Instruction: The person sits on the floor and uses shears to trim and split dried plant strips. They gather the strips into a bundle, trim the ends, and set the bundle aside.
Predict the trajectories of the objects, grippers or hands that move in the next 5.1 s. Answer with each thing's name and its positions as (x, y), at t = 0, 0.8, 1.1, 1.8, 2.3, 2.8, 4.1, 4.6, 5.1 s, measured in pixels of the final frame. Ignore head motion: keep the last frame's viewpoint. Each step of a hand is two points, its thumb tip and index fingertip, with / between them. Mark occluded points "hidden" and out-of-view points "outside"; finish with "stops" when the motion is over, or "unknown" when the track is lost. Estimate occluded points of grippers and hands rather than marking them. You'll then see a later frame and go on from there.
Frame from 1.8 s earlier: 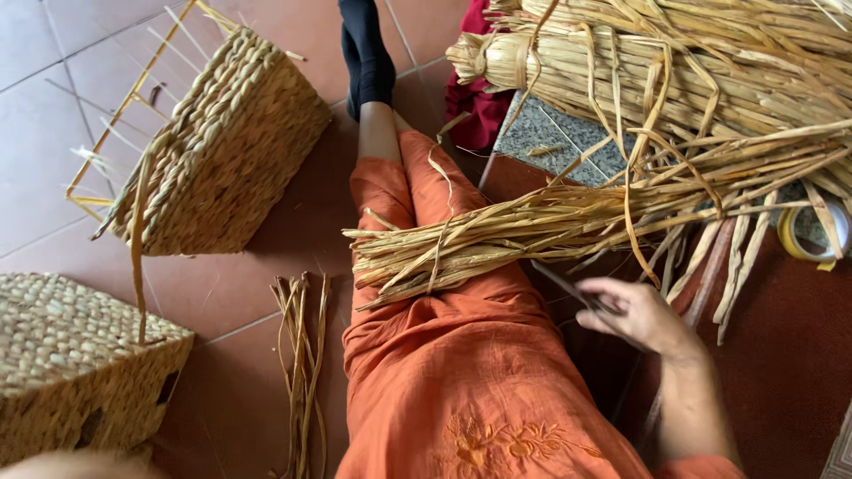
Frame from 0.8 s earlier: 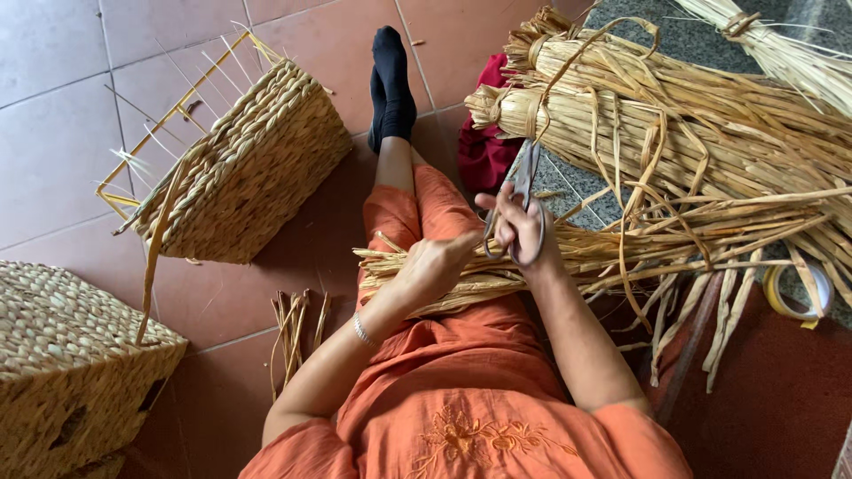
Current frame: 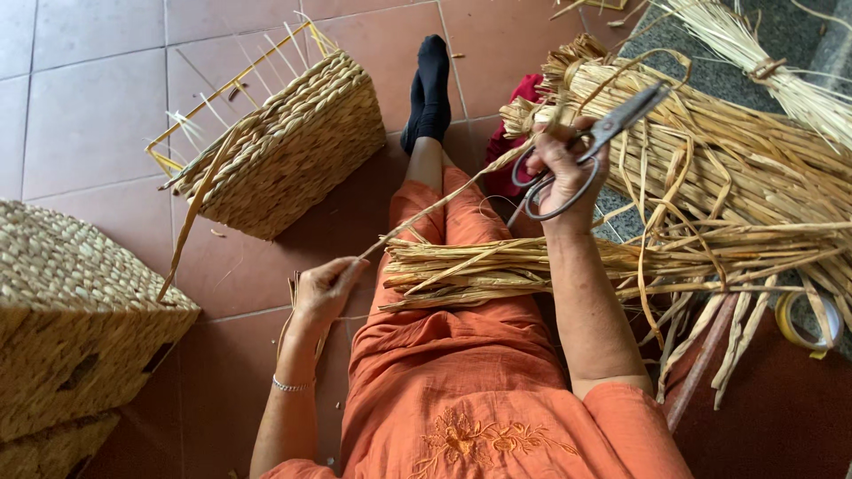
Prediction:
metal shears: (588, 146) (537, 248) (513, 293) (517, 231) (522, 235) (514, 244) (568, 269) (501, 278) (500, 278)
thin dried plant strip: (446, 200) (379, 196) (379, 110) (466, 194) (458, 210) (485, 209) (434, 293) (477, 248) (470, 246)
left hand: (363, 262)/(364, 255) (325, 149)/(341, 140) (347, 132)/(364, 129) (414, 208)/(424, 214) (419, 215)/(425, 218) (490, 211)/(490, 204) (480, 297)/(471, 300) (473, 253)/(479, 241) (470, 248)/(474, 250)
right hand: (546, 136)/(575, 122) (502, 265)/(515, 249) (498, 298)/(496, 283) (531, 224)/(493, 213) (534, 226)/(497, 231) (508, 245)/(493, 219) (577, 264)/(543, 258) (495, 281)/(489, 261) (494, 274)/(484, 267)

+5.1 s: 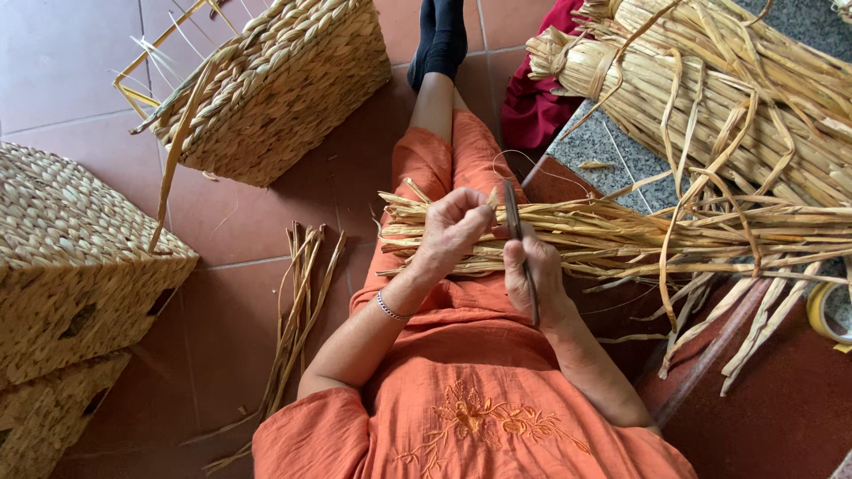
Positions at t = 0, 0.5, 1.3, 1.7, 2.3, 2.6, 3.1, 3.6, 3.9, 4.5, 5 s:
metal shears: (518, 242) (537, 212) (486, 208) (518, 203) (504, 215) (512, 206) (501, 231) (510, 213) (513, 214) (532, 234) (527, 228)
loose bundle of dried plant strips: (592, 237) (592, 237) (592, 237) (592, 237) (610, 238) stops
thin dried plant strip: (486, 202) (190, 275) (263, 323) (269, 329) stops
left hand: (487, 206)/(491, 208) (108, 249)/(108, 236) (310, 243)/(278, 227) (367, 215)/(362, 206) (398, 252)/(393, 236) (387, 252)/(385, 257) (389, 261)/(388, 257) (412, 228)/(412, 208) (457, 198)/(457, 189) (503, 195)/(512, 187) (500, 192)/(511, 189)
right hand: (512, 240)/(500, 227) (539, 203)/(512, 198) (482, 206)/(474, 199) (493, 216)/(499, 194) (492, 228)/(497, 196) (499, 215)/(502, 191) (485, 237)/(493, 213) (481, 241)/(483, 221) (491, 225)/(486, 212) (515, 234)/(520, 199) (514, 227)/(515, 207)

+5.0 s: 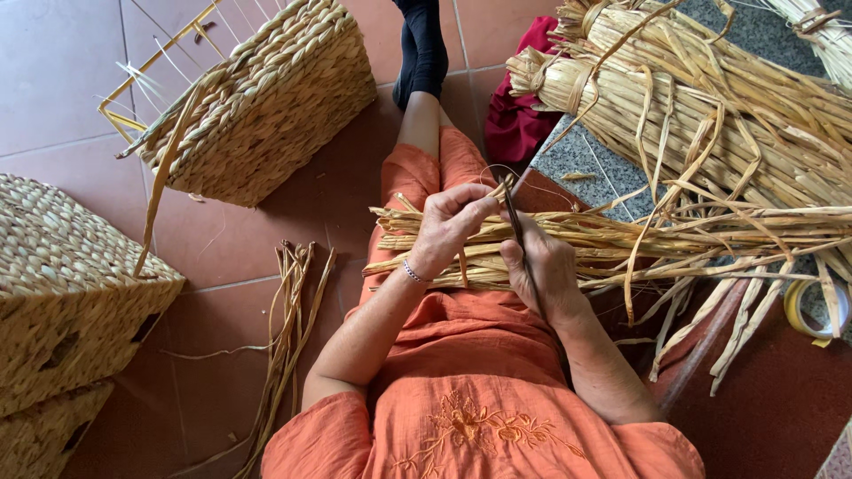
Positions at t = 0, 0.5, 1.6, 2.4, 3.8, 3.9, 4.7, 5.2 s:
metal shears: (518, 237) (555, 208) (628, 251) (669, 282) (517, 212) (532, 197) (540, 186) (503, 212)
loose bundle of dried plant strips: (599, 245) (599, 245) (568, 262) (555, 260) (594, 253) stops
left hand: (491, 204)/(501, 200) (469, 186)/(477, 185) (295, 229)/(286, 222) (363, 282)/(363, 274) (449, 184)/(452, 169) (467, 194)/(469, 178) (485, 198)/(489, 186) (470, 184)/(481, 176)
right hand: (505, 236)/(506, 217) (543, 210)/(525, 209) (618, 245)/(628, 240) (647, 262)/(642, 257) (504, 215)/(494, 203) (502, 207)/(509, 186) (504, 195)/(519, 174) (476, 241)/(510, 179)

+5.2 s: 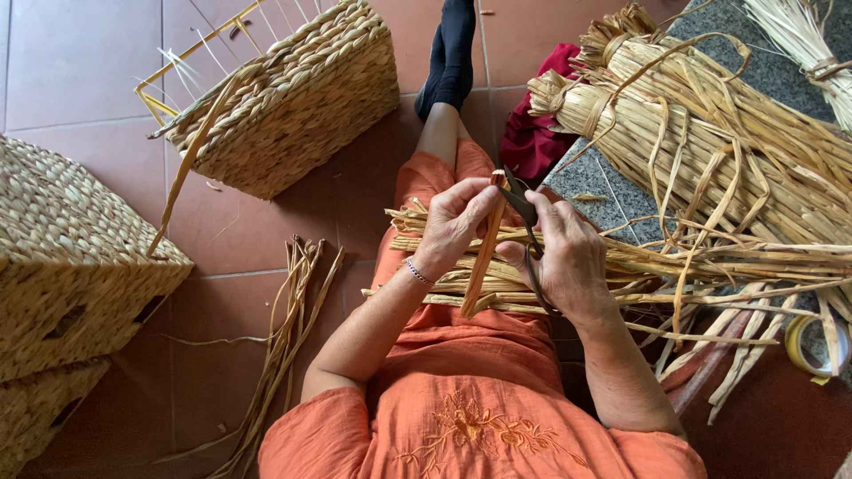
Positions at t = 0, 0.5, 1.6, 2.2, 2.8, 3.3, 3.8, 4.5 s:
metal shears: (524, 224) (523, 234) (542, 249) (518, 250) (482, 276) (499, 225) (526, 217) (587, 194)
loose bundle of dried plant strips: (615, 269) (615, 269) (615, 269) (586, 271) (601, 272) stops
left hand: (493, 195)/(503, 189) (493, 201)/(501, 200) (449, 200)/(451, 198) (385, 299)/(374, 283) (389, 247)/(380, 233) (427, 207)/(422, 204) (468, 201)/(476, 189) (523, 205)/(524, 201)
right hand: (497, 249)/(533, 193) (499, 245)/(519, 215) (520, 234)/(527, 226) (503, 255)/(510, 239) (478, 285)/(479, 270) (484, 231)/(492, 213) (496, 219)/(505, 204) (547, 197)/(564, 184)

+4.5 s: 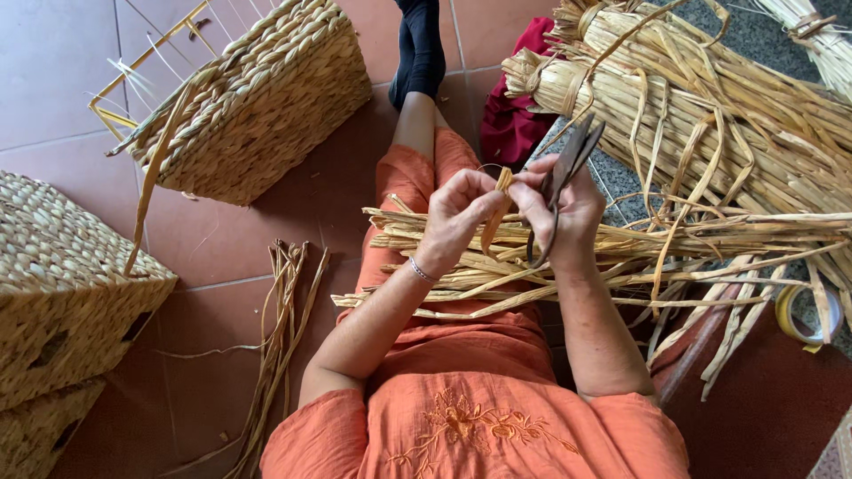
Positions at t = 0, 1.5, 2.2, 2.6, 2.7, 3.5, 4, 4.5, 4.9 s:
metal shears: (559, 180) (517, 223) (501, 212) (465, 205) (473, 203) (495, 200) (510, 202) (503, 222) (499, 220)
loose bundle of dried plant strips: (610, 253) (610, 253) (610, 253) (565, 248) (567, 247) (585, 249) stops
left hand: (497, 195)/(497, 190) (497, 195)/(498, 203) (383, 264)/(386, 254) (382, 269)/(385, 254) (384, 259)/(385, 241) (445, 206)/(446, 189) (460, 187)/(464, 174) (474, 192)/(478, 181) (473, 193)/(480, 188)
right hand: (519, 185)/(535, 171) (502, 224)/(513, 214) (492, 217)/(496, 199) (461, 215)/(462, 202) (463, 211)/(463, 198) (472, 219)/(472, 201) (492, 211)/(491, 187) (489, 225)/(494, 208) (486, 222)/(492, 207)

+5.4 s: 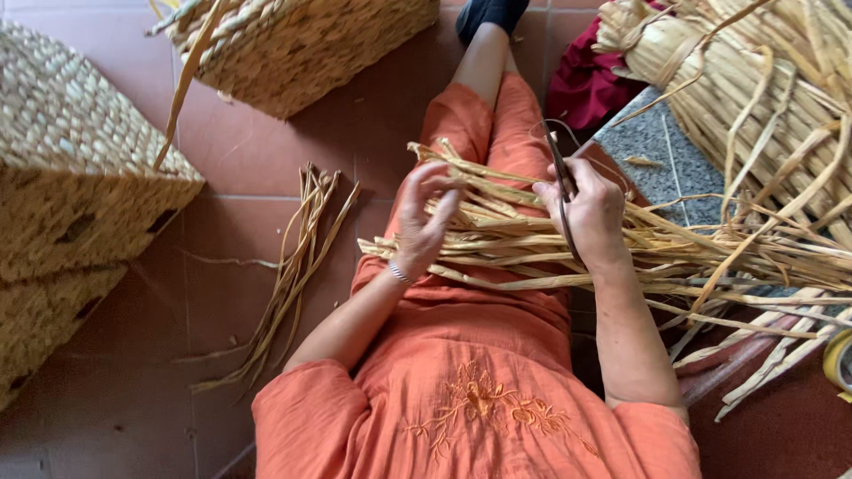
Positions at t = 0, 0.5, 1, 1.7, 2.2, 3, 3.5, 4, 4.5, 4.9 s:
metal shears: (563, 186) (494, 170) (505, 174) (546, 188) (537, 191) (537, 202) (573, 170) (481, 154) (530, 155) (526, 162)
loose bundle of dried plant strips: (636, 246) (605, 242) (629, 247) stops
left hand: (454, 196)/(446, 171) (410, 214)/(418, 212) (448, 167)/(434, 144) (502, 155)/(510, 142) (509, 156)/(516, 151) (496, 166)/(500, 167) (408, 205)/(413, 198) (408, 217)/(414, 212) (451, 168)/(443, 152) (471, 161)/(470, 149)
right hand: (537, 184)/(557, 171) (491, 181)/(500, 162) (499, 174)/(507, 163) (522, 205)/(540, 156) (516, 203)/(538, 177) (518, 197)/(540, 182) (561, 178)/(572, 163) (487, 172)/(492, 154) (506, 171)/(508, 153) (506, 160)/(517, 139)

